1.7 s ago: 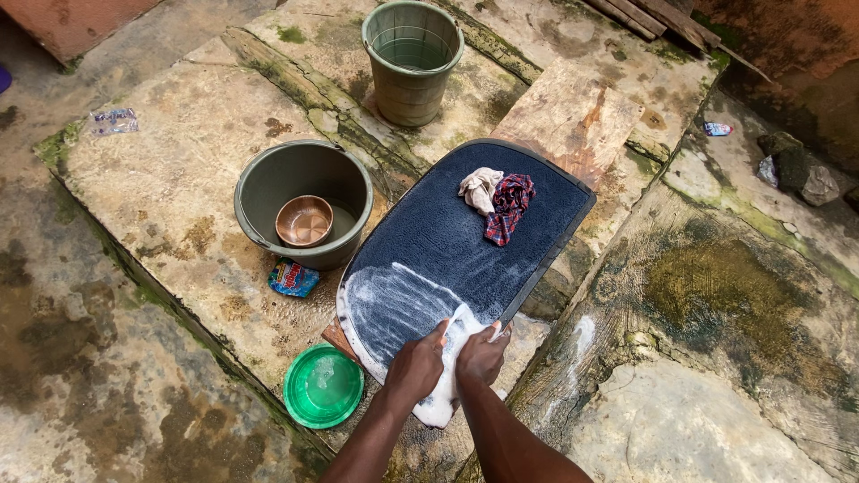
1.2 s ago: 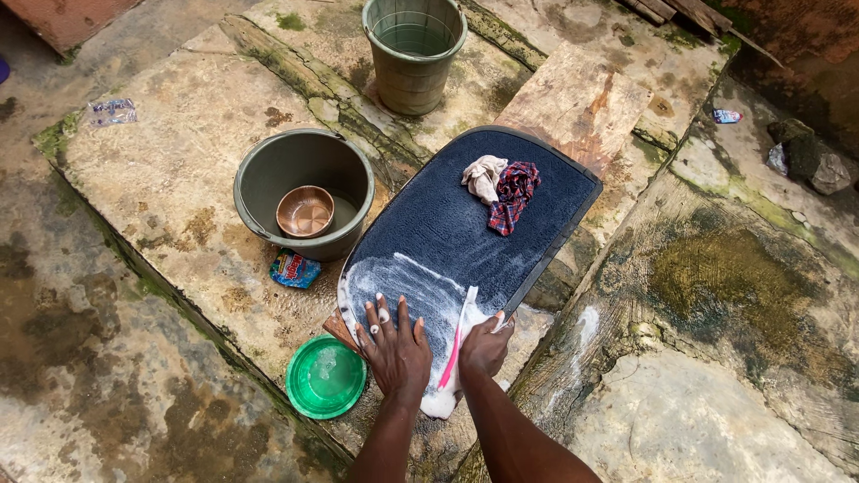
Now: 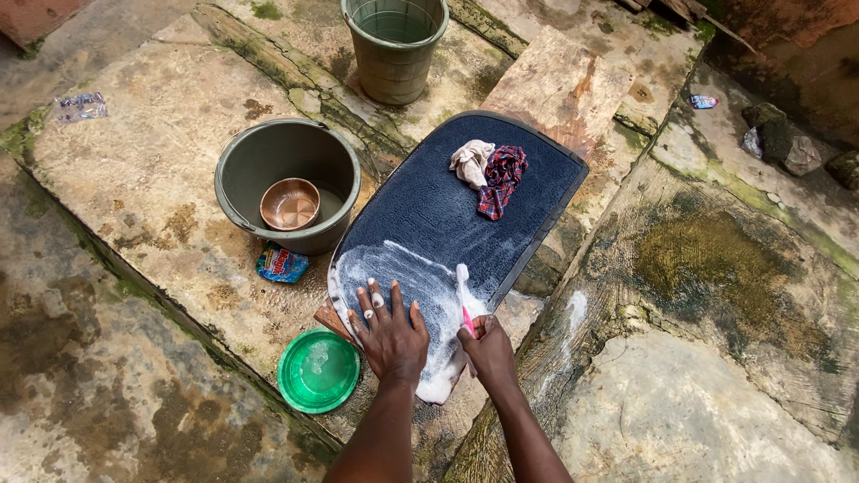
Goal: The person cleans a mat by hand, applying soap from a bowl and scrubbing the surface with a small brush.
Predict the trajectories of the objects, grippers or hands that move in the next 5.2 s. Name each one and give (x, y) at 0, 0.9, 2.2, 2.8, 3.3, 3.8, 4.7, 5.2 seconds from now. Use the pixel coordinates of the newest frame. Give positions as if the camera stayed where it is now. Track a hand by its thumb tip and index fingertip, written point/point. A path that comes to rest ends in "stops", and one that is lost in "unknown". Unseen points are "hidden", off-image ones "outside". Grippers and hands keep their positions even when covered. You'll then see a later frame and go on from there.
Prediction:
pink and white toothbrush: (467, 317) (486, 348) (492, 354) (494, 325) (480, 342) (475, 329) (513, 324) (522, 294)
right hand: (461, 332)/(471, 333) (508, 355)/(504, 355) (507, 356)/(504, 359) (510, 336)/(505, 328) (496, 351)/(492, 343) (494, 336)/(487, 328) (530, 326)/(526, 326) (539, 304)/(535, 301)

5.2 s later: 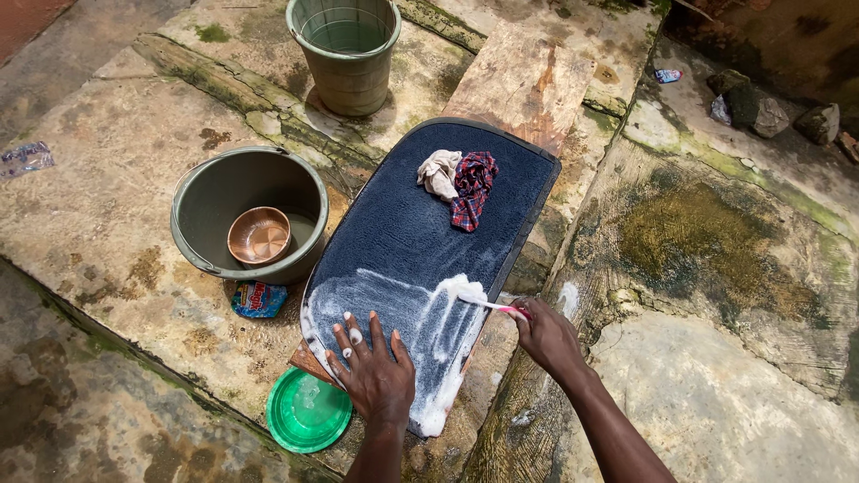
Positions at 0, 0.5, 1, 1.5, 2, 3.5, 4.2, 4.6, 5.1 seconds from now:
pink and white toothbrush: (505, 309) (489, 306) (509, 304) (492, 311) (442, 322) (484, 300) (477, 304) (495, 317) (506, 339)
right hand: (522, 318)/(519, 314) (507, 316)/(503, 310) (520, 328)/(517, 307) (492, 327)/(492, 317) (453, 339)/(454, 328) (501, 326)/(502, 316) (492, 322)/(488, 323) (514, 343)/(513, 330) (528, 360)/(525, 349)

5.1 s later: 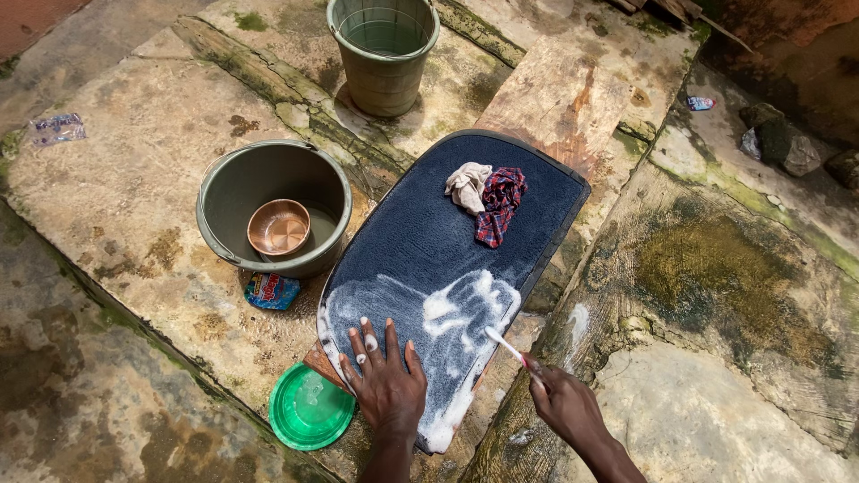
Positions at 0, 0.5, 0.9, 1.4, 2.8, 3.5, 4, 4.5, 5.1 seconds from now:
pink and white toothbrush: (522, 360) (508, 337) (504, 332) (488, 323) (458, 347) (434, 364) (434, 364) (426, 349) (384, 336)
left hand: (410, 348)/(387, 321) (410, 347)/(387, 322) (411, 346)/(387, 321) (412, 347)/(388, 322) (411, 345)/(387, 320) (406, 348)/(383, 324) (410, 350)/(385, 329) (427, 367)/(412, 347) (359, 336)/(373, 316)
right hand: (542, 383)/(539, 371) (519, 361)/(520, 368) (522, 356)/(518, 344) (501, 342)/(496, 330) (463, 370)/(465, 352) (477, 345)/(499, 368) (483, 341)/(500, 359) stops

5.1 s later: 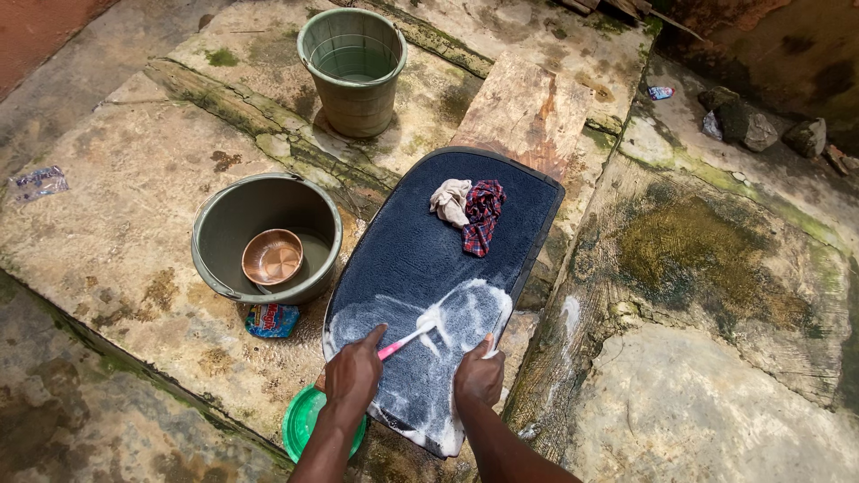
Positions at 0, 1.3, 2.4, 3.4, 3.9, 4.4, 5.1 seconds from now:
pink and white toothbrush: (393, 349) (386, 324) (458, 327) (389, 312) (456, 374) (368, 332) (374, 321)
left hand: (369, 352)/(380, 331) (395, 339)/(367, 311) (458, 345)/(453, 315) (400, 330)/(383, 307) (445, 397)/(430, 364) (391, 347)/(372, 325) (393, 326)/(374, 308)

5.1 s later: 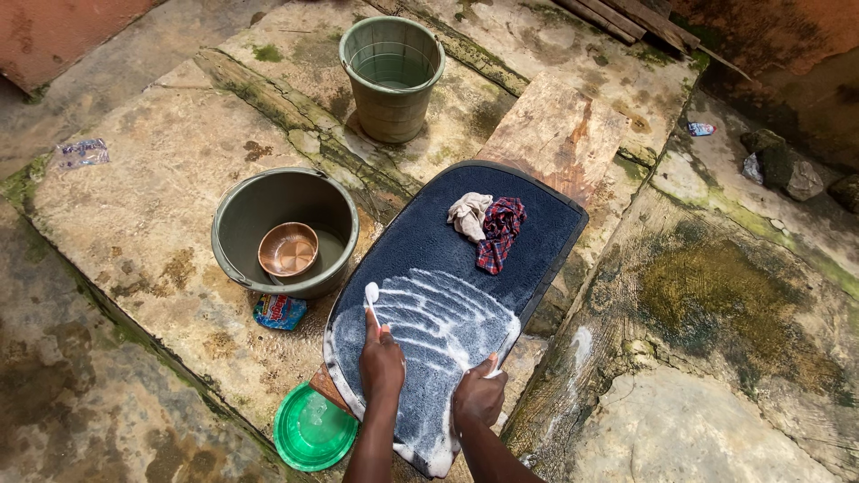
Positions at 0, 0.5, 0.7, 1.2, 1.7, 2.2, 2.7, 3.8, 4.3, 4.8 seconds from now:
pink and white toothbrush: (373, 323) (414, 297) (416, 315) (426, 383) (392, 341) (399, 338) (424, 331) (473, 327) (473, 346) (437, 419)
left hand: (391, 332)/(375, 310) (433, 318)/(421, 292) (421, 330)/(419, 307) (408, 399)/(428, 375) (390, 364)/(384, 339) (396, 348)/(394, 329) (430, 347)/(432, 325) (473, 338)/(478, 316) (436, 334)/(436, 310) (428, 434)/(434, 409)

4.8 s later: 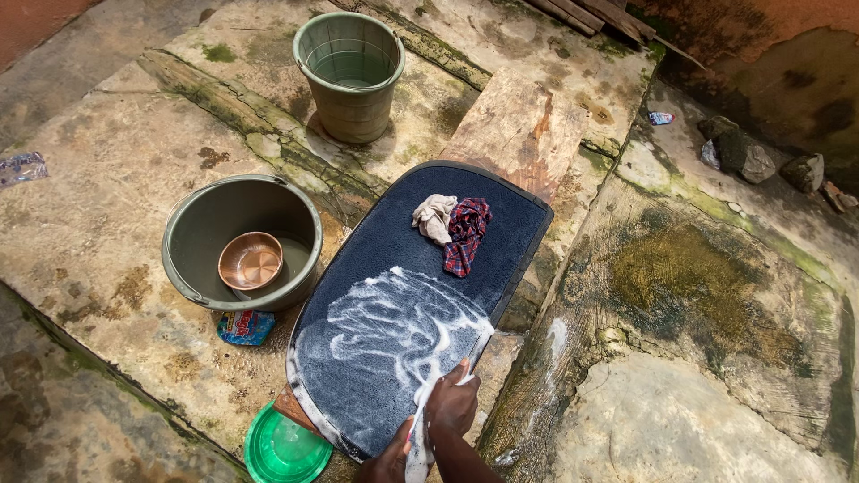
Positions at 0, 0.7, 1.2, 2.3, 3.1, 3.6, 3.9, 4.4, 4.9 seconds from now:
pink and white toothbrush: (411, 429) (386, 354) (409, 330) (386, 301) (343, 389) (344, 363) (405, 293) (356, 387) (405, 362)
left hand: (403, 446)/(407, 419) (386, 378)/(378, 351) (408, 347)/(405, 324) (390, 303)/(379, 290) (355, 391)/(334, 381) (357, 374)/(335, 361) (411, 301)/(401, 286) (370, 396)/(349, 384) (410, 380)/(397, 359)

